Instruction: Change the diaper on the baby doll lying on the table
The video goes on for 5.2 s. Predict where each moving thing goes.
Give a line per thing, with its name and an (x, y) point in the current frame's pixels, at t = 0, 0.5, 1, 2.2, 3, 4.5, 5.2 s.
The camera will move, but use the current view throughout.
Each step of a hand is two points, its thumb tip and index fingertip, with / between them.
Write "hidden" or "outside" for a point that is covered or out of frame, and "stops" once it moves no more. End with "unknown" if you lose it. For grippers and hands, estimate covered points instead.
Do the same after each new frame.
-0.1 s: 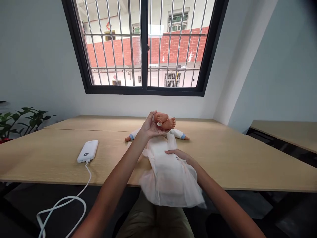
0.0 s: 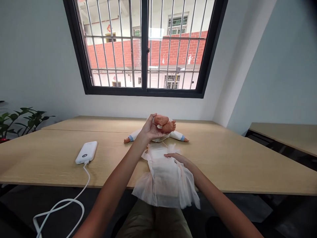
white disposable diaper: (165, 176) (159, 166) (153, 157) (153, 159) (157, 140) (158, 143) (155, 140)

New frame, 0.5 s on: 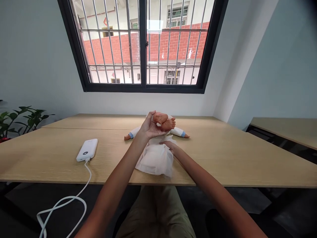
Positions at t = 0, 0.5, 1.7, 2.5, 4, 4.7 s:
white disposable diaper: (159, 162) (154, 154) (154, 156) (157, 137) (158, 140) (155, 137)

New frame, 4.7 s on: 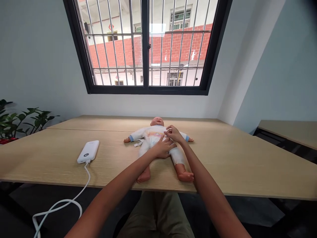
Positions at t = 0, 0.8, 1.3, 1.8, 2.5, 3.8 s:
left hand: (169, 153)/(177, 147) (171, 155)/(179, 147) (139, 137)/(138, 138) (141, 145)/(135, 143) (156, 135)/(152, 136) (150, 135)/(154, 135)
right hand: (164, 133)/(167, 130) (168, 126)/(165, 129) (178, 123)/(175, 126) (166, 127)/(165, 128) (149, 141)/(151, 127) (168, 128)/(167, 128)

